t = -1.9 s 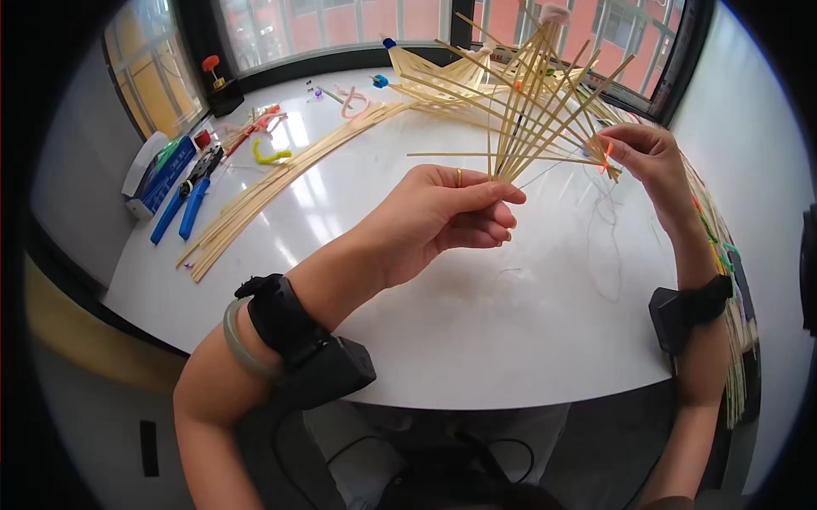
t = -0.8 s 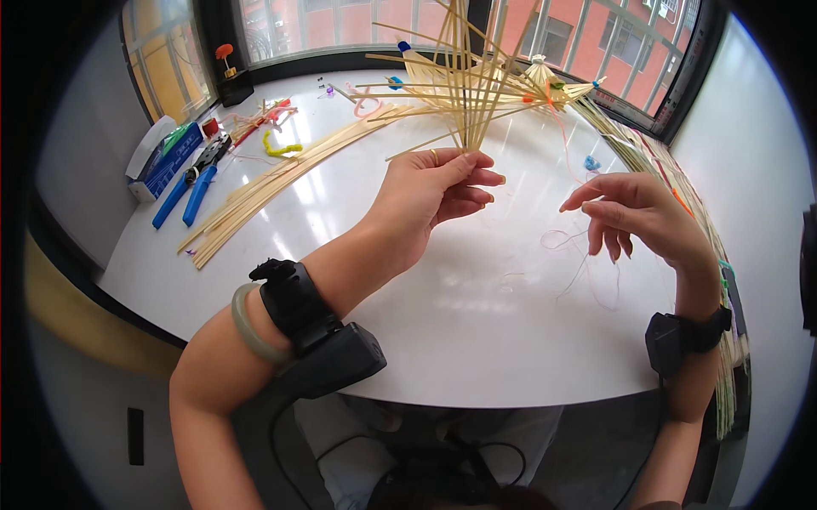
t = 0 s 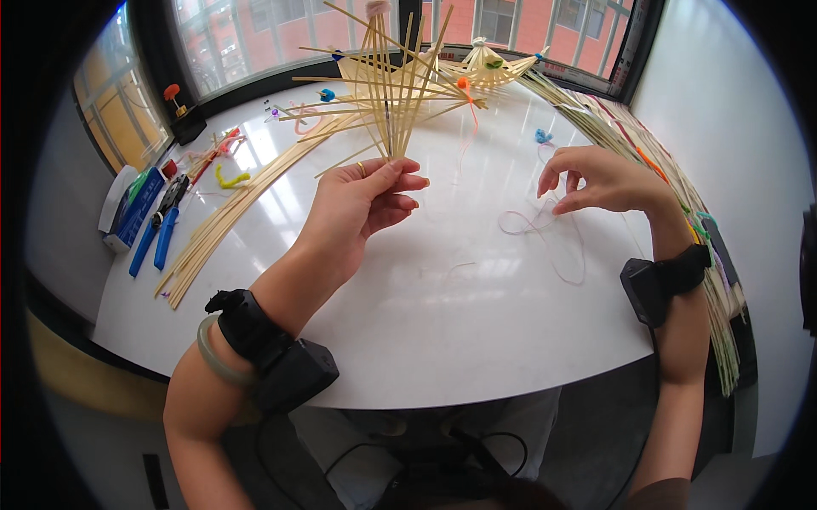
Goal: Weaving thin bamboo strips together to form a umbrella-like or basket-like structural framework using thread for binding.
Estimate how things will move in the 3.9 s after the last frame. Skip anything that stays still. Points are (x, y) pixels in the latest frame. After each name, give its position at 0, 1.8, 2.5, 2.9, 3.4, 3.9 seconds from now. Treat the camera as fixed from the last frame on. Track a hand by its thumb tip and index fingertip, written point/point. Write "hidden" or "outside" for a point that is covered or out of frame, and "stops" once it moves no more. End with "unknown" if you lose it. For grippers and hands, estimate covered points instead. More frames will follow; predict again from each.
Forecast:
fan-shaped woven bamboo strip framework: (389, 89) (434, 112) (414, 118) (409, 114) stops
thin pale binding thread: (549, 232) (476, 193) (533, 192) (516, 204) (491, 204) (490, 201)
left hand: (398, 162)/(413, 169) (422, 180)/(436, 189) (414, 182)/(426, 191) (412, 177)/(423, 187) stops
right hand: (560, 216)/(558, 200) (526, 124)/(496, 121) (555, 125)/(554, 124) (529, 176)/(529, 171) (494, 191)/(480, 170) (486, 176)/(486, 168)

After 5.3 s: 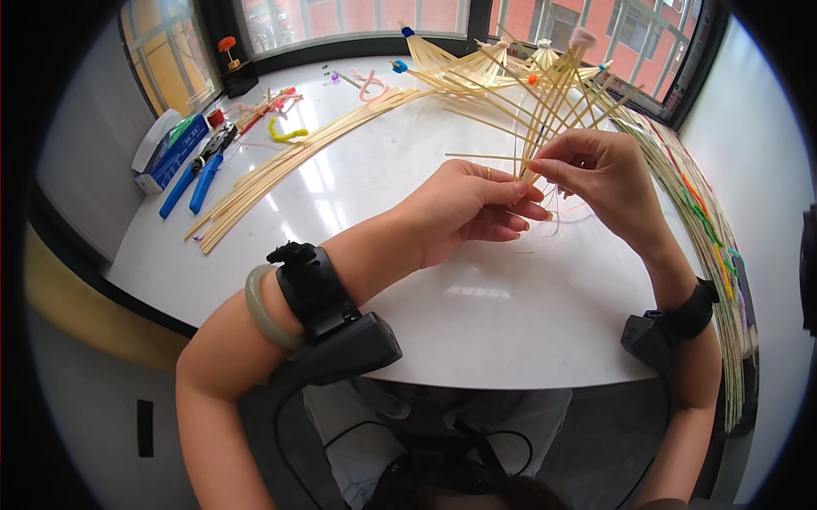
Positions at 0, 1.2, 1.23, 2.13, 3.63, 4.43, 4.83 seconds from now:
fan-shaped woven bamboo strip framework: (546, 112) (532, 107) (534, 108) (553, 112) (482, 60) (492, 58) (497, 60)
thin pale binding thread: (562, 208) (544, 213) (544, 213) (555, 209) (552, 182) (582, 183) (555, 156)
left hand: (528, 182)/(536, 196) (516, 174)/(523, 189) (517, 175)/(523, 190) (531, 180)/(539, 192) (482, 126)/(495, 146) (491, 133)/(499, 148) (496, 138)/(505, 151)
right hand: (543, 169)/(541, 168) (543, 188)/(544, 186) (543, 189)/(543, 187) (544, 170)/(546, 168) (686, 156)/(687, 157) (627, 151)/(622, 147) (550, 173)/(539, 146)

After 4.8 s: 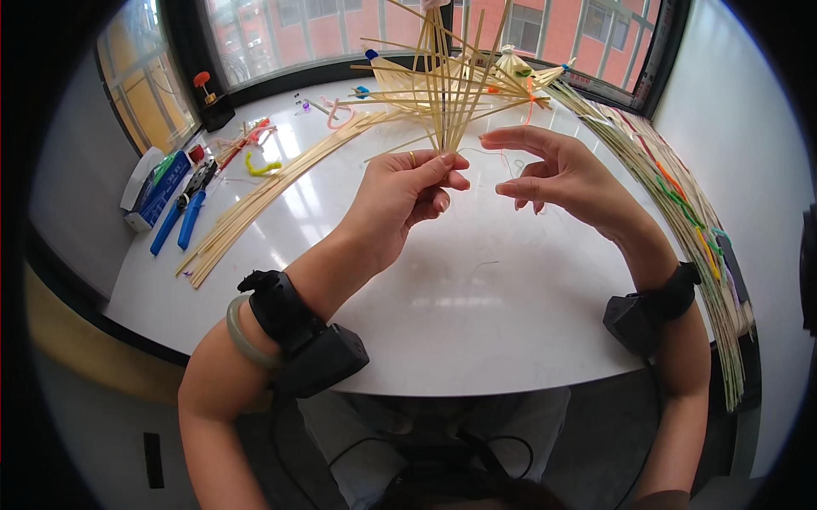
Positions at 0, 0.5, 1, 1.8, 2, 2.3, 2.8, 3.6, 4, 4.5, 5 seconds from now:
fan-shaped woven bamboo strip framework: (444, 79) (336, 93) (363, 84) (553, 9) (522, 7) outside (274, 37) (315, 63) (376, 49) (439, 53) (463, 74)
thin pale binding thread: (511, 166) (564, 186) (775, 179) (629, 308) (610, 284) (578, 240) (600, 185) (615, 204) (537, 212) (458, 202) (506, 203)
left hand: (451, 156)/(462, 167) (360, 139)/(370, 140) (372, 141)/(382, 146) (556, 118)/(575, 127) (517, 96)/(533, 106) (380, 44)/(396, 45) (296, 79)/(304, 79) (326, 111)/(335, 110) (377, 110)/(387, 112) (439, 126)/(455, 131) (455, 142)/(465, 156)
right hand: (505, 183)/(494, 157) (738, 114)/(726, 114) unknown

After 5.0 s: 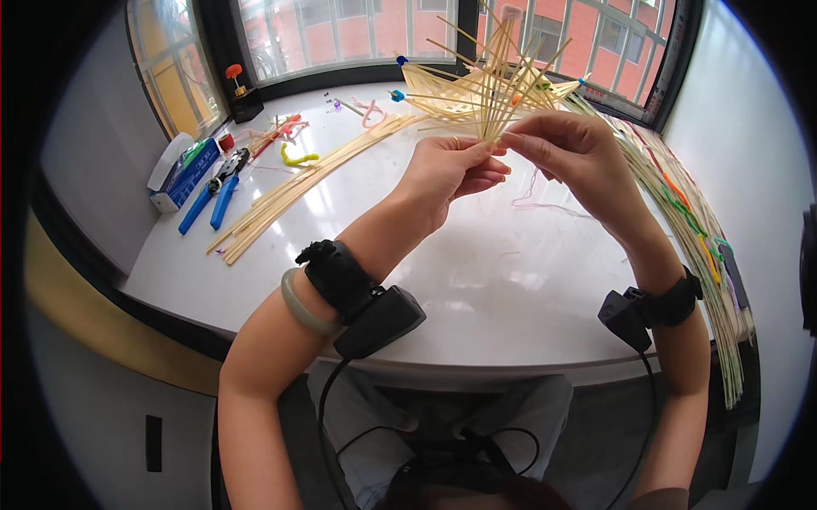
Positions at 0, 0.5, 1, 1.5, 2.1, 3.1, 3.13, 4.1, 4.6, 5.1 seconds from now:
fan-shaped woven bamboo strip framework: (498, 83) (516, 83) (514, 76) (504, 72) (531, 75) (512, 71) (509, 70) (515, 85) (532, 89) (541, 90)
thin pale binding thread: (534, 198) (538, 209) (538, 212) (538, 208) (532, 213) (536, 212) (535, 213) (528, 213) stops
left hand: (489, 142)/(497, 156) (507, 141)/(515, 156) (508, 134)/(515, 149) (495, 129)/(503, 145) (501, 127)/(508, 150) (487, 134)/(496, 143) (486, 134)/(495, 142) (493, 148)/(500, 154) (501, 148)/(509, 154) (500, 131)/(508, 154)
right hand: (519, 141)/(506, 143) (515, 133)/(513, 135) (523, 140)/(524, 138) (527, 139)/(528, 137) (525, 134)/(511, 136) (525, 135)/(518, 135) (522, 138)/(517, 138) (502, 159)/(518, 155) (512, 145)/(510, 152) (519, 146)/(512, 150)

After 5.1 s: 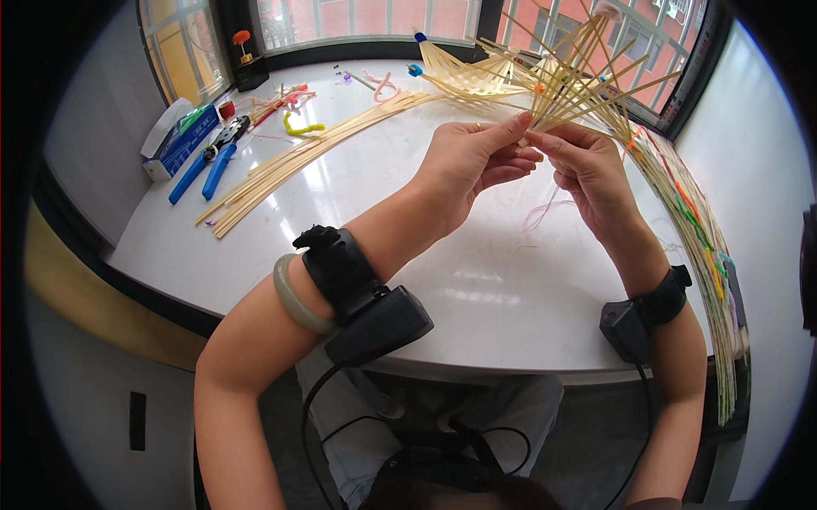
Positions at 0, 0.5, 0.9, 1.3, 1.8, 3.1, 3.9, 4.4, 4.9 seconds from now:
fan-shaped woven bamboo strip framework: (571, 82) (579, 93) (630, 126) (666, 203) (633, 270) (502, 33) (560, 60) (547, 51) (569, 72)
thin pale binding thread: (543, 210) (544, 212) (552, 210) (585, 218) (576, 199) (558, 187) (536, 199) (546, 203) (550, 206)
left hand: (523, 117)/(527, 142) (516, 127)/(521, 141) (544, 132)/(546, 159) (576, 185)/(574, 201) (565, 218)/(563, 224) (473, 88)/(488, 102) (498, 102)/(503, 114) (512, 115)/(516, 134) (504, 108)/(514, 130)
right hand: (540, 135)/(532, 138) (539, 147)/(536, 134) (554, 179)/(555, 175) (575, 165)/(567, 175) (583, 175)/(581, 182) (631, 267)/(612, 238) (524, 152)/(511, 127) (537, 142)/(522, 113) (543, 148)/(522, 124)

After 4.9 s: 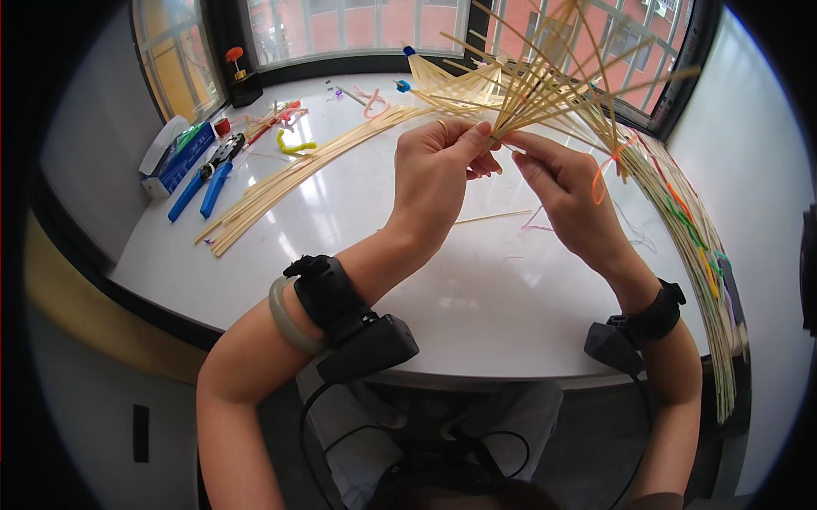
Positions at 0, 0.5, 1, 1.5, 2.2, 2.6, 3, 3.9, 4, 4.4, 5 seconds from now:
fan-shaped woven bamboo strip framework: (549, 83) (558, 98) (568, 93) (610, 235) (610, 282) (592, 248) (583, 215) (566, 82) (565, 76) (454, 30) (579, 92)
thin pale binding thread: (534, 217) (530, 224) (516, 190) (545, 235) (554, 196) (539, 169) (522, 157) (523, 188) (531, 180) (558, 153) (514, 174)
left hand: (486, 122)/(496, 144) (483, 125)/(491, 158) (493, 118)/(501, 146) (540, 161)/(538, 176) (552, 215)/(544, 220) (531, 196)/(520, 202) (521, 187)/(504, 215) (491, 119)/(495, 155) (493, 116)/(497, 151) (420, 84)/(434, 104) (492, 107)/(496, 146)
right hand: (526, 160)/(504, 137) (519, 174)/(504, 152) (517, 178)/(513, 172) (550, 199)/(539, 186) (551, 166)/(556, 177) (544, 132)/(557, 139) (546, 107)/(557, 114) (571, 249)/(550, 210) (582, 239)/(559, 202) (667, 240)/(658, 226) (514, 177)/(488, 154)

